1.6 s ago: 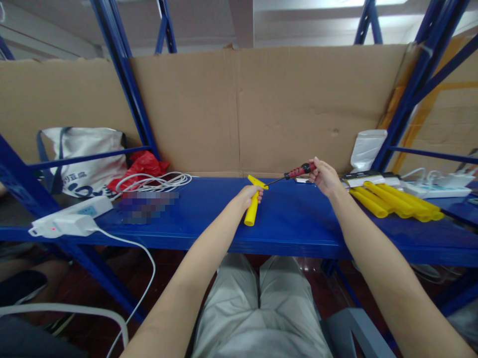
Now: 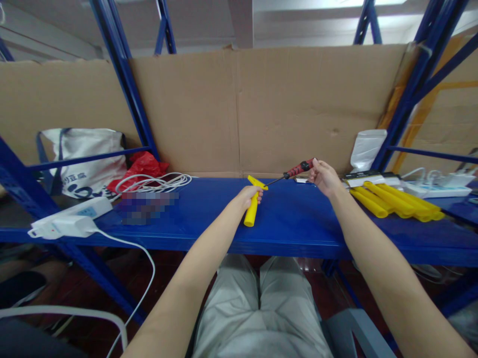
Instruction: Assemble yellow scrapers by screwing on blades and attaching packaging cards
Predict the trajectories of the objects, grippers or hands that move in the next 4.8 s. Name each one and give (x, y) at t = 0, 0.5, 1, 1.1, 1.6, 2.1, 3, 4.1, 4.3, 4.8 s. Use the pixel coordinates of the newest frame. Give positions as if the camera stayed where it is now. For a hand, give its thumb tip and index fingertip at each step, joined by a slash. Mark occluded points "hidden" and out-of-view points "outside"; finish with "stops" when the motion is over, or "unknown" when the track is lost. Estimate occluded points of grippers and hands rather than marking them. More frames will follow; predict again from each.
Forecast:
red and black screwdriver: (296, 170) (296, 173) (296, 170) (296, 170) (300, 170) (297, 178) (271, 194) (274, 195) stops
right hand: (311, 156)/(315, 165) (309, 157)/(313, 165) (311, 156)/(314, 165) (312, 156)/(314, 166) (318, 153)/(321, 164) (309, 162)/(313, 169) (281, 195)/(285, 196) (319, 190)/(315, 184) (316, 189)/(313, 184) (315, 189)/(313, 187)

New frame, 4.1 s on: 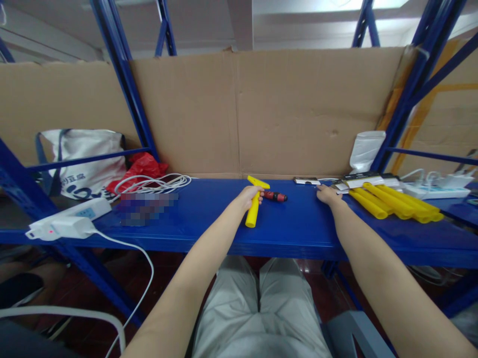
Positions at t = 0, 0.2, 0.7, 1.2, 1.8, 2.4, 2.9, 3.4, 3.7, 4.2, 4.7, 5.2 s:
yellow T-shaped scraper: (255, 203) (255, 203) (256, 203) (260, 202) (268, 204) (267, 203) (260, 195) (270, 189) stops
left hand: (263, 190)/(265, 187) (264, 190)/(265, 188) (265, 190)/(267, 188) (271, 195)/(270, 186) (281, 197)/(276, 183) (279, 193)/(275, 180) (264, 192)/(270, 183) (269, 195)/(280, 187) (270, 194)/(279, 187) (270, 196)/(281, 190) (270, 195)/(282, 190) (266, 195)/(277, 187)

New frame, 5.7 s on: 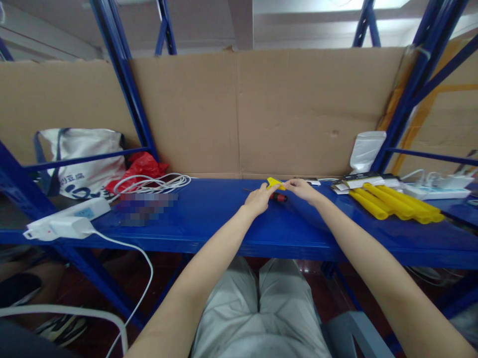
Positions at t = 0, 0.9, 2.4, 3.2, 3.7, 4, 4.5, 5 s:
yellow T-shaped scraper: (270, 191) (257, 195) (258, 195) (263, 201) stops
red and black screwdriver: (276, 197) (269, 195) hidden (254, 188) stops
left hand: (263, 198)/(279, 185) (263, 189)/(257, 167) (264, 189)/(256, 171) (269, 197)/(265, 180) (271, 200)/(269, 182) (272, 201)/(270, 183) stops
right hand: (281, 184)/(281, 188) (282, 200)/(275, 202) (322, 190)/(323, 182) (319, 191)/(315, 186) (318, 191)/(313, 191) (309, 189)/(305, 190) (274, 185)/(276, 181) (272, 184)/(275, 181)

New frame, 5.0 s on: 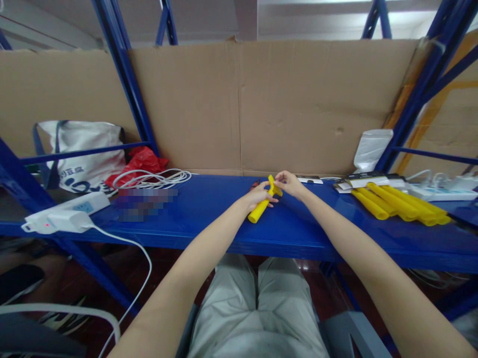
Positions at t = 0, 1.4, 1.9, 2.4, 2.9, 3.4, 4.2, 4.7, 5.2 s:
yellow T-shaped scraper: (264, 202) (246, 188) (246, 190) (247, 191) (253, 195) (257, 200) stops
red and black screwdriver: (255, 185) (255, 185) (257, 187) (263, 186) (270, 184) (298, 174) (294, 170) stops
left hand: (275, 200)/(274, 182) (246, 181)/(237, 172) (245, 183)/(238, 174) (248, 184)/(240, 175) (257, 189)/(254, 179) (263, 194)/(263, 183) stops
right hand: (273, 182)/(276, 179) (262, 191)/(258, 181) (258, 197)/(253, 191) (262, 193)/(265, 185) (277, 185)/(278, 182) (310, 159)/(309, 165) (309, 154)/(311, 161) (307, 152)/(310, 161) (305, 153)/(307, 159)

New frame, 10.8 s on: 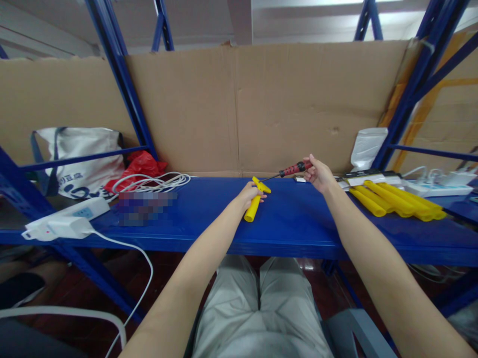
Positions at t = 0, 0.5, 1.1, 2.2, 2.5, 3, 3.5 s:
red and black screwdriver: (291, 170) (290, 167) (291, 171) (292, 174) (292, 177) (293, 176) (286, 183)
right hand: (308, 153)/(305, 159) (307, 154)/(311, 163) (307, 154)/(305, 162) (304, 163)/(308, 171) (304, 170)/(306, 174) (305, 170)/(308, 174) (298, 175)/(299, 181)

